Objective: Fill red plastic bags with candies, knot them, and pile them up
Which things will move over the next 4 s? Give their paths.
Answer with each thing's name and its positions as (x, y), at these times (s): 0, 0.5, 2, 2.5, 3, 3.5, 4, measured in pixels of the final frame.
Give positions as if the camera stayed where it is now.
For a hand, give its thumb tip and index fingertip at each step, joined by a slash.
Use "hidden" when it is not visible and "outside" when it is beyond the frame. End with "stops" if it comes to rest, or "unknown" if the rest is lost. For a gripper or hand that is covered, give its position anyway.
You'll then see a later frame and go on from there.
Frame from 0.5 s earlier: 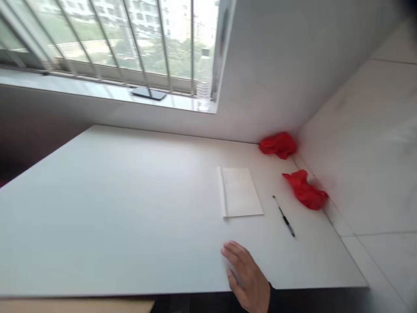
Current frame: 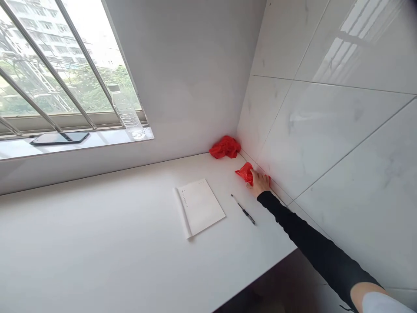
red plastic bag: (251, 176) (238, 214) (240, 267) (235, 273) (245, 274) (244, 275) (245, 269)
right hand: (249, 180)/(250, 172) (243, 213)/(239, 211) (267, 236)/(267, 242) (247, 268)/(252, 274) (256, 246)/(260, 252) (255, 241)/(257, 247) (304, 291)/(278, 272)

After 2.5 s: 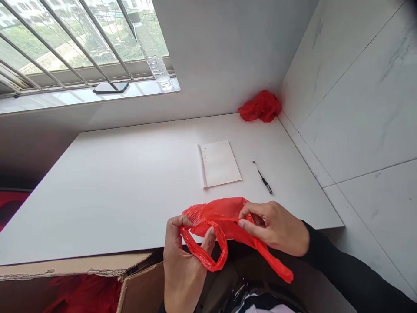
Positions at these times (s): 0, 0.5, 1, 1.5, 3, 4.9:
red plastic bag: (223, 221) (227, 225) (227, 226) (229, 222) (245, 233) (217, 203)
left hand: (213, 228)/(193, 227) (170, 235)/(171, 218) (171, 231)/(169, 225) (185, 258)/(193, 255) (233, 207)/(241, 229) unknown
right hand: (241, 221)/(245, 227) (253, 207)/(256, 213) (254, 203)/(255, 208) (291, 259)/(269, 235) (243, 214)/(237, 209) (229, 217)/(220, 199)

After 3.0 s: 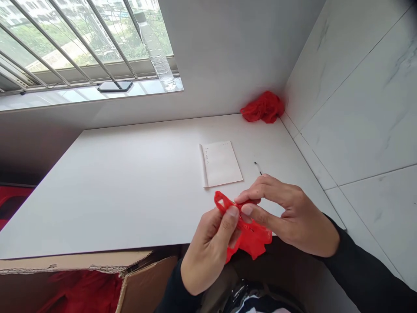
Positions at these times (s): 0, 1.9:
red plastic bag: (248, 233) (221, 204)
right hand: (246, 214)/(239, 209) (230, 216)/(221, 199)

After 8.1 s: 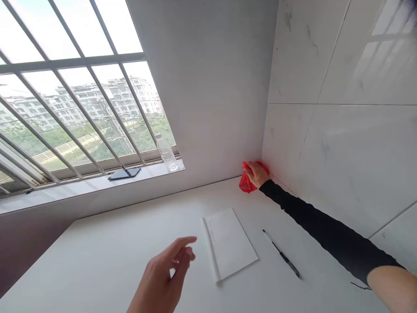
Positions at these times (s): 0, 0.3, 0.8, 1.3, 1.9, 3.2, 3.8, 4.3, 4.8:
red plastic bag: (249, 178) (252, 251) outside outside outside outside outside outside outside
left hand: (195, 246)/(202, 232) (248, 250)/(245, 242) outside/(222, 312) outside outside outside outside outside outside
right hand: (242, 170)/(242, 169) (242, 225)/(240, 226) (270, 295)/(271, 297) outside outside/(267, 311) outside outside outside outside/(240, 312)

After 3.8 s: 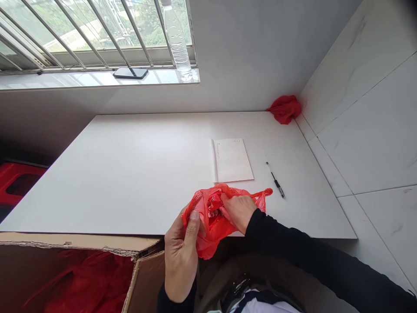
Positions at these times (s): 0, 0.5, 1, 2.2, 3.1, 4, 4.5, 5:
red plastic bag: (220, 216) (222, 220) (221, 219) (224, 226) (232, 221) (256, 244) (244, 239) (239, 228)
left hand: (194, 215)/(195, 200) (198, 216)/(206, 235) (195, 219)/(202, 241) (196, 228)/(202, 212) (176, 235)/(197, 246) (242, 219)/(259, 218) (229, 206)/(246, 207) (238, 228)/(233, 222)
right hand: (223, 206)/(226, 202) (245, 215)/(231, 201) (232, 208)/(221, 197) (248, 230)/(243, 231) (292, 195)/(287, 186) (257, 220)/(243, 209) (254, 209)/(240, 208) (245, 241)/(226, 198)

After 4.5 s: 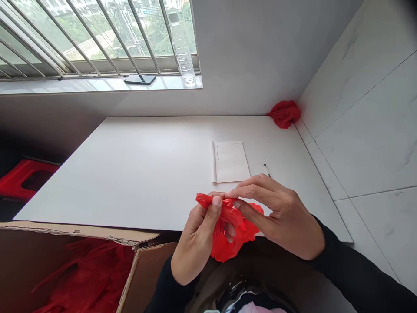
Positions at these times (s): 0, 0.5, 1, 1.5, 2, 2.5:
red plastic bag: (232, 228) (228, 218) (228, 222) (234, 220) (234, 209) (236, 213)
left hand: (220, 199)/(236, 201) (227, 218)/(224, 213) (214, 205)/(220, 195) (218, 211)/(219, 205) (194, 227)/(195, 231) (188, 207)/(196, 223)
right hand: (242, 202)/(228, 200) (234, 232)/(218, 191) (229, 198)/(218, 188) (231, 196)/(229, 194) (261, 181)/(257, 180) (266, 175)/(266, 185)

